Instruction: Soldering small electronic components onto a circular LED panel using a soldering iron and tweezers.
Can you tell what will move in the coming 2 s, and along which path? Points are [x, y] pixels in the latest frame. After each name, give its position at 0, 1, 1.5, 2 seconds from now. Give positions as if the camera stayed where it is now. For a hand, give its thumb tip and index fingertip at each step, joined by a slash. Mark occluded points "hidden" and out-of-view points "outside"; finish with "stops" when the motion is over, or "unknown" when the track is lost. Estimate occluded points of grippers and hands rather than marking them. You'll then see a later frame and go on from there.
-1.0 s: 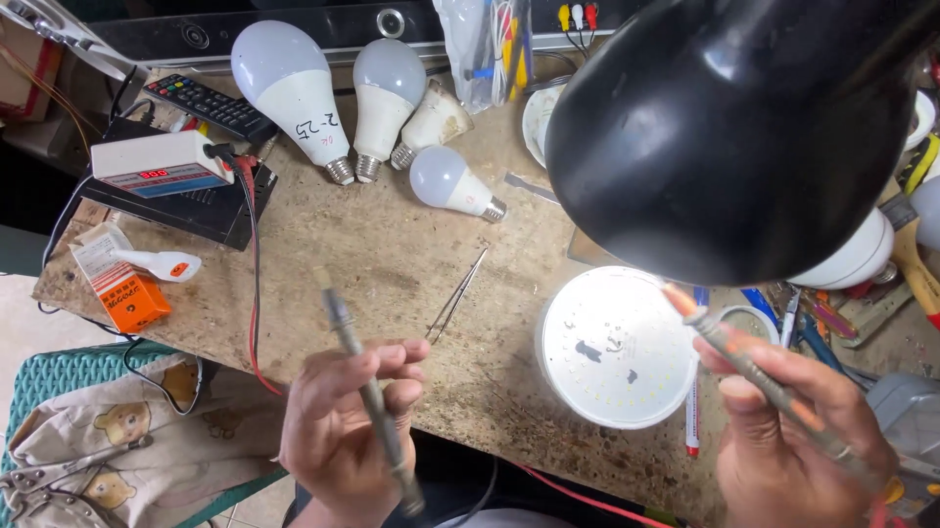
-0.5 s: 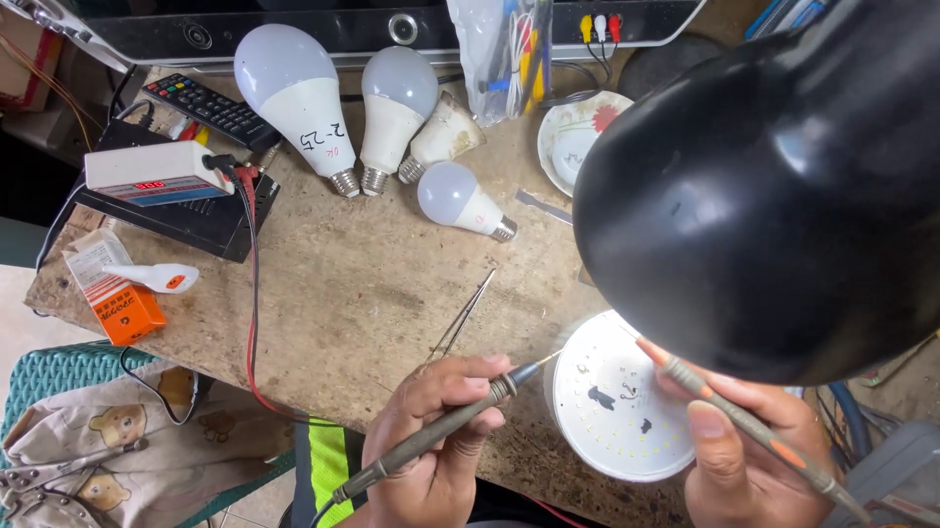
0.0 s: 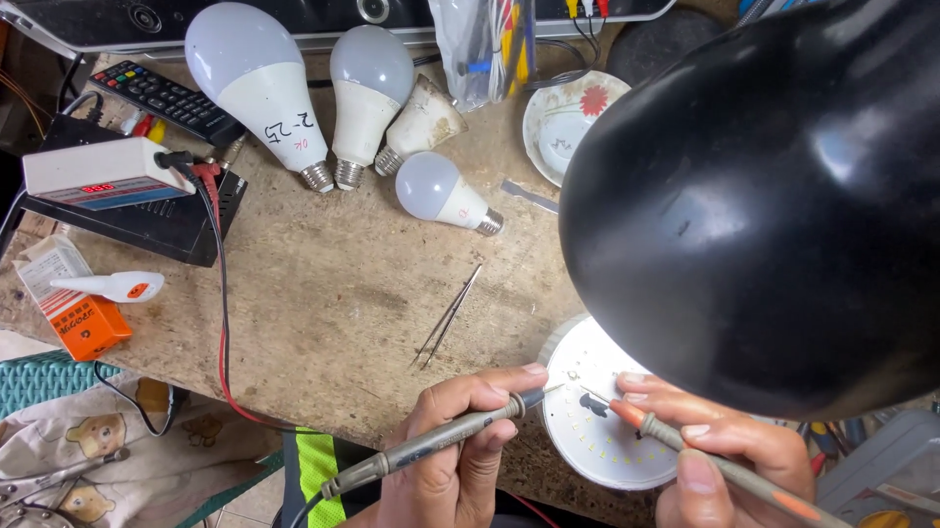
grey test probe with orange-red tip: [720, 466] [705, 468] [689, 458] hidden
left hand: [503, 424]/[505, 400] [503, 433]/[507, 406] [506, 440]/[505, 406] [502, 454]/[504, 417]
right hand: [701, 459]/[694, 438] [684, 452]/[686, 435] [680, 442]/[667, 419] unknown

